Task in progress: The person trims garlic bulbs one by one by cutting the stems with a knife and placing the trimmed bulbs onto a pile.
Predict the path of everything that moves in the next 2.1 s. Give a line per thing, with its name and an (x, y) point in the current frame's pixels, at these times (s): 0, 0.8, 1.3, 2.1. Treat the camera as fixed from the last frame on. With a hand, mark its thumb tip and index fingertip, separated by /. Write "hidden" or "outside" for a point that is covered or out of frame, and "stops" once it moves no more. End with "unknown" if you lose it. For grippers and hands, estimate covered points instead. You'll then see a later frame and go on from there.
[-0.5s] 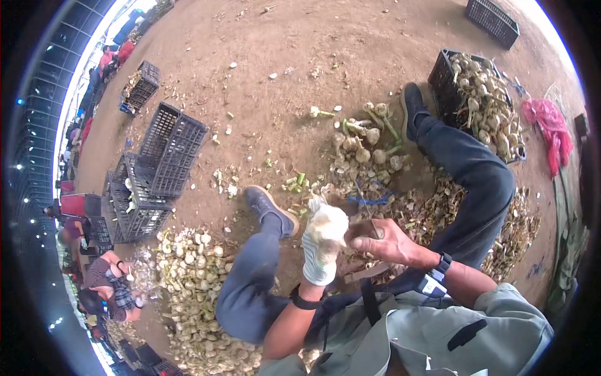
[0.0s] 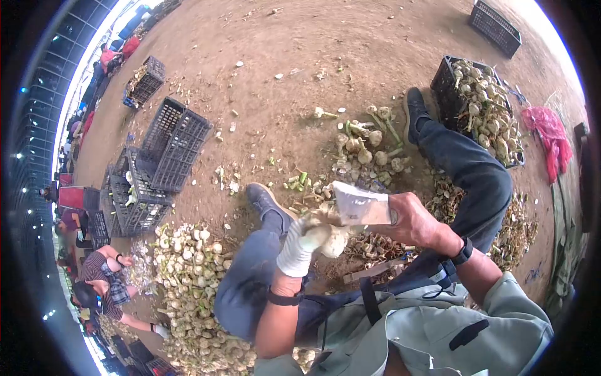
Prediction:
broad-bladed knife: (364, 207) (385, 192) (384, 196) (358, 158)
garlic bulb with stem: (332, 239) (352, 217) (246, 213) hidden
garlic bulb with stem: (364, 156) (364, 156) (364, 156) (333, 154)
left hand: (327, 228)/(335, 221) (355, 223)/(345, 212) (233, 221)/(237, 216) (286, 193)/(298, 191)
right hand: (372, 226)/(372, 210) (380, 230)/(387, 242) (384, 225)/(392, 229) (364, 157)/(362, 161)

